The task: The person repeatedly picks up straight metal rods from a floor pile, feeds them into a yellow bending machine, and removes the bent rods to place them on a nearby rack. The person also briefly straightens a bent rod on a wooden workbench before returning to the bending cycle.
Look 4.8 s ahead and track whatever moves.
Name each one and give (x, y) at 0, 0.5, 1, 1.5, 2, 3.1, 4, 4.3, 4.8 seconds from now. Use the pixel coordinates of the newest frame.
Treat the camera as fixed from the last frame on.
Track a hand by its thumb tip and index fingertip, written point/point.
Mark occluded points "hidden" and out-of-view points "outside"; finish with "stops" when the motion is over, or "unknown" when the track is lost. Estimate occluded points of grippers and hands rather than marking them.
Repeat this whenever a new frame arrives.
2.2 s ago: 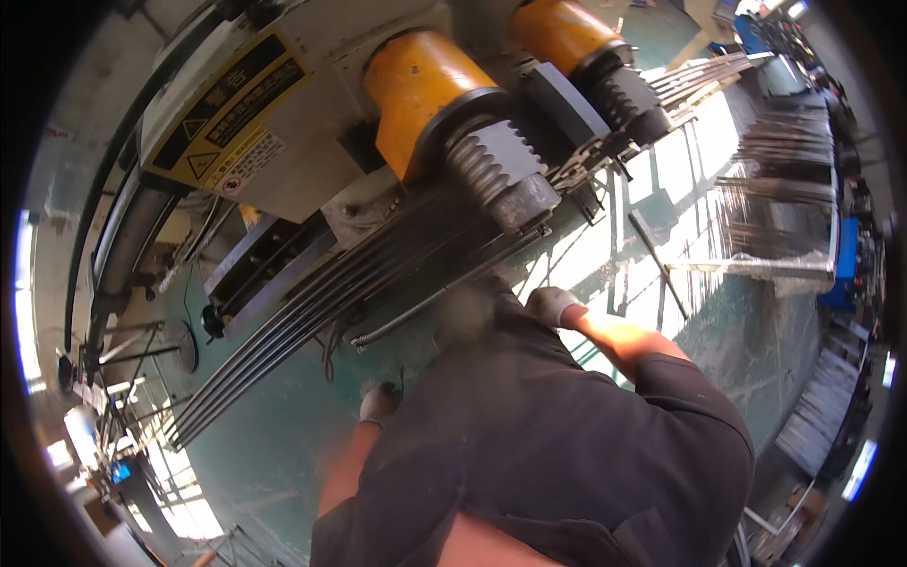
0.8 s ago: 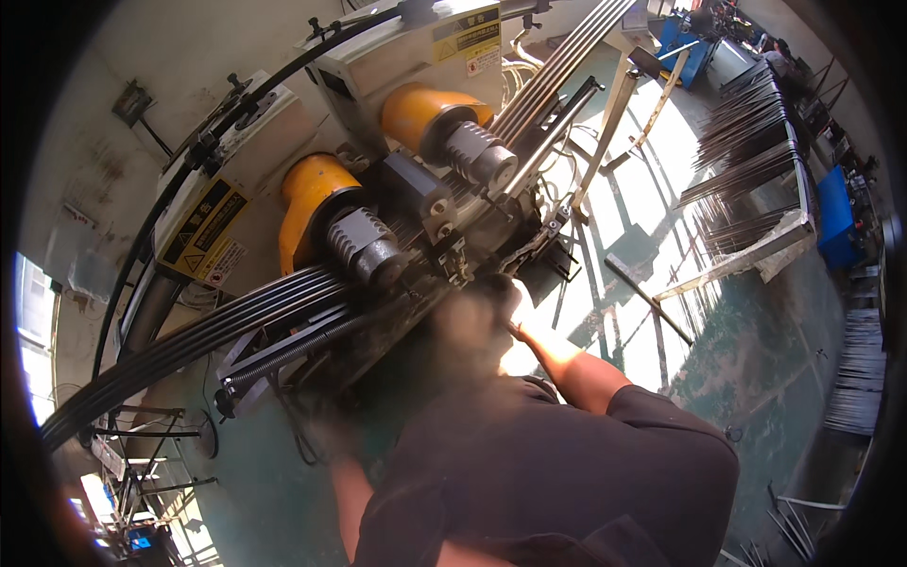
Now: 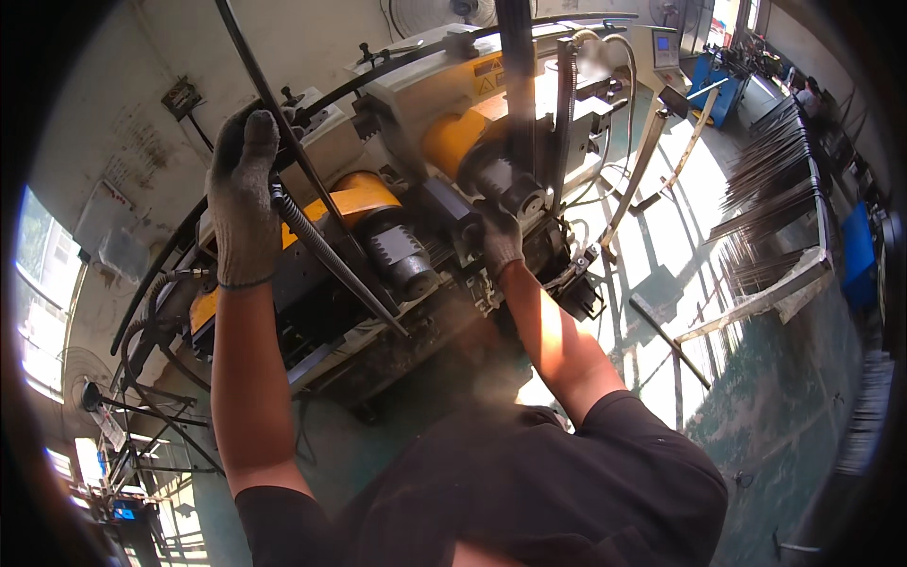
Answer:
bundle of dark metal rods: (461, 247) (456, 246) (466, 247) (476, 249) (473, 253) (467, 243) outside outside outside
left hand: (258, 111)/(272, 110) (307, 95)/(304, 100) (306, 88)/(293, 93) (293, 56)/(281, 69) (265, 97)/(249, 93) (259, 119)/(242, 123) outside outside unknown
right hand: (480, 201)/(471, 207) (484, 205)/(481, 198) (474, 212)/(472, 201) (478, 204)/(473, 198) (468, 225)/(465, 230) (476, 226)/(468, 220) (449, 463)/(455, 465) (428, 564)/(422, 559) outside

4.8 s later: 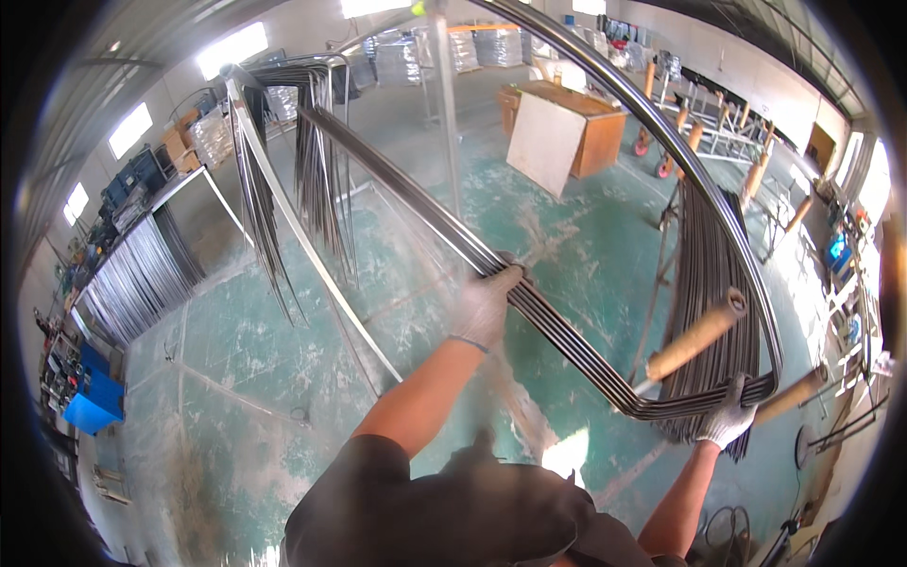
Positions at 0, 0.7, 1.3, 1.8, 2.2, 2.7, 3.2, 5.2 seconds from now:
bundle of dark metal rods: (694, 405) (422, 84) hidden hidden hidden hidden hidden hidden
left hand: (516, 276)/(513, 265) (334, 156)/(343, 150) (437, 262)/(445, 262) (624, 322)/(623, 325) (658, 353)/(652, 356) (660, 351)/(655, 354) (672, 366)/(667, 369) unknown
right hand: (742, 377)/(743, 378) (403, 56)/(417, 50) (561, 345)/(565, 329) (655, 401)/(690, 407) (660, 406)/(666, 407) (666, 404)/(670, 405) (685, 400)/(682, 413) unknown

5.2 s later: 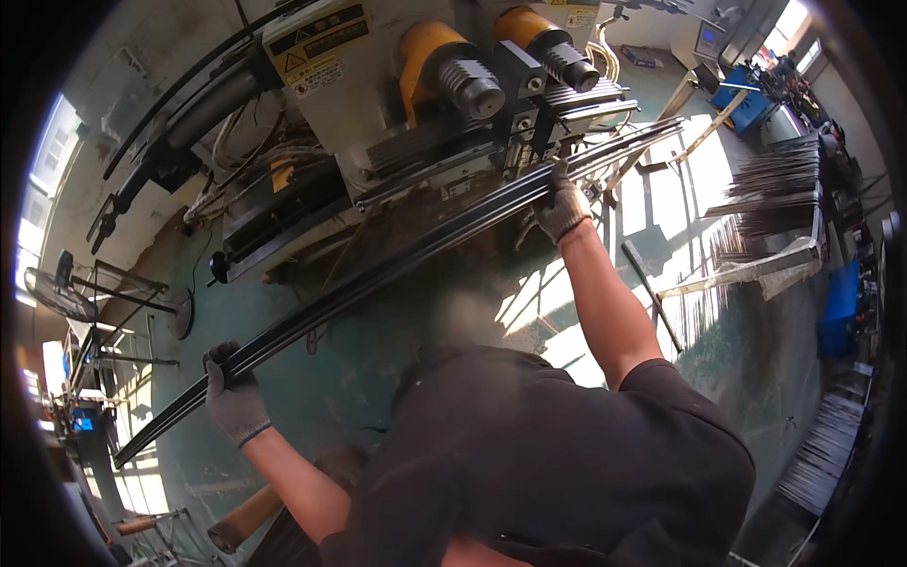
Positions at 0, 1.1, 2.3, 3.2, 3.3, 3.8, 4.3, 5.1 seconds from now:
bundle of dark metal rods: (439, 238) (498, 109) (478, 139) (206, 188) (203, 191) (235, 161) (352, 117) (502, 100)
left hand: (205, 370)/(209, 356) (261, 210)/(272, 197) (293, 201)/(306, 192) (163, 322)/(173, 313) (163, 320)/(173, 310) (162, 315)/(171, 308) (163, 327)/(175, 313) (354, 266)/(357, 267)
right hand: (561, 165)/(548, 169) (517, 113)/(521, 122) (551, 145)/(542, 147) (502, 313)/(502, 324) (495, 301)/(495, 312) (487, 317)/(494, 323) (486, 317)/(497, 323) (521, 229)/(524, 237)

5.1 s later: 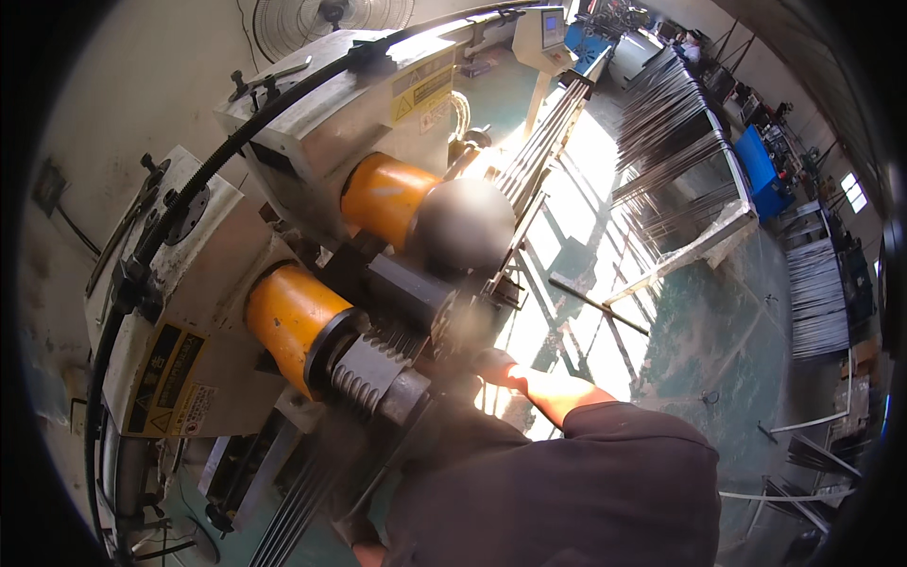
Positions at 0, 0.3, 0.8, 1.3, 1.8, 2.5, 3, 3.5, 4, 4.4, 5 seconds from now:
bundle of dark metal rods: (419, 337) (419, 337) (419, 337) (419, 337) (418, 331) (421, 328) (469, 342) (459, 345) (456, 335) (438, 334) (461, 334)
left hand: (349, 494)/(349, 488) (359, 494)/(361, 491) (368, 511)/(366, 506) (349, 525)/(341, 524) outside/(199, 539) (94, 368)/(99, 304) (97, 252)/(96, 229) (71, 132)/(96, 164) unknown
right hand: (471, 369)/(476, 369) (517, 410)/(523, 411) (526, 400)/(529, 406) (476, 373)/(469, 369) (440, 289)/(426, 285) (423, 276)/(411, 257) (418, 262)/(412, 250) (407, 260)/(399, 254) (402, 266)/(395, 252) (396, 278)/(391, 273) (417, 273)/(405, 273)

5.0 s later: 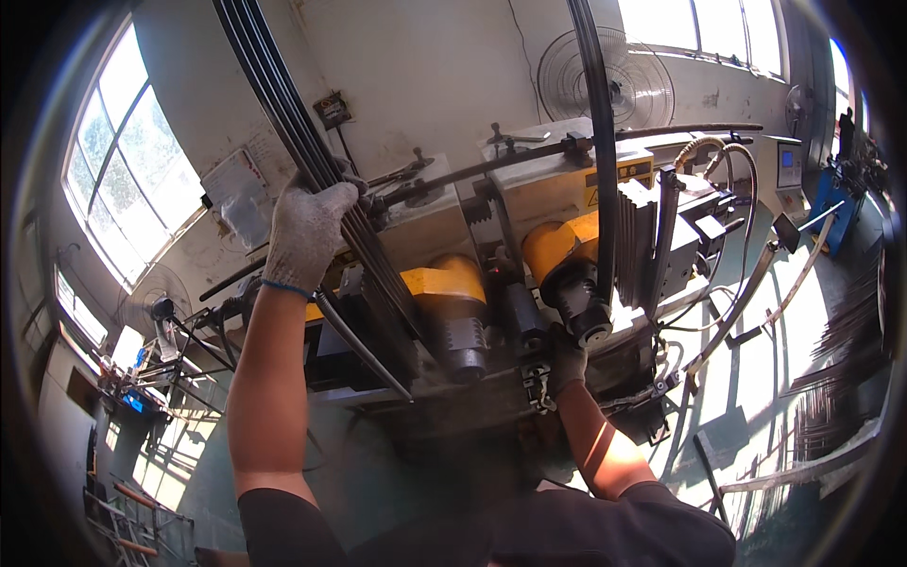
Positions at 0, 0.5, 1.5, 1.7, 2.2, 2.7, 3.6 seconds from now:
bundle of dark metal rods: (522, 354) (528, 354) outside outside hidden hidden hidden
left hand: (349, 183)/(348, 170) (353, 190)/(348, 190) unknown
right hand: (554, 328)/(548, 324) (554, 332)/(552, 323) (411, 524)/(416, 517) outside unknown

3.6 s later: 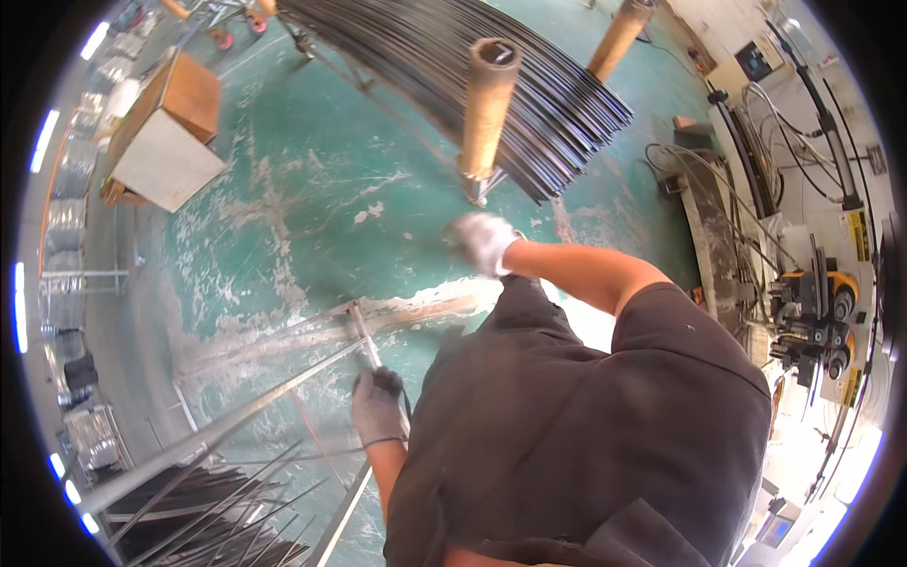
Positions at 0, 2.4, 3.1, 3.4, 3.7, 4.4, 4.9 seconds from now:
bundle of dark metal rods: hidden (565, 196) (751, 271) (790, 288) (799, 284) (813, 303) (807, 319)
left hand: (370, 374)/(375, 374) (557, 152)/(566, 156) (764, 188)/(765, 189) (776, 122)/(777, 128) (761, 121)/(762, 131) (797, 176)/(798, 185) (790, 163)/(790, 170)
right hand: (461, 253)/(452, 230) (698, 382)/(701, 383) (746, 341)/(747, 337) (781, 370)/(779, 364) (804, 360)/(802, 352) (816, 343)/(813, 340) (807, 341)/(802, 345)

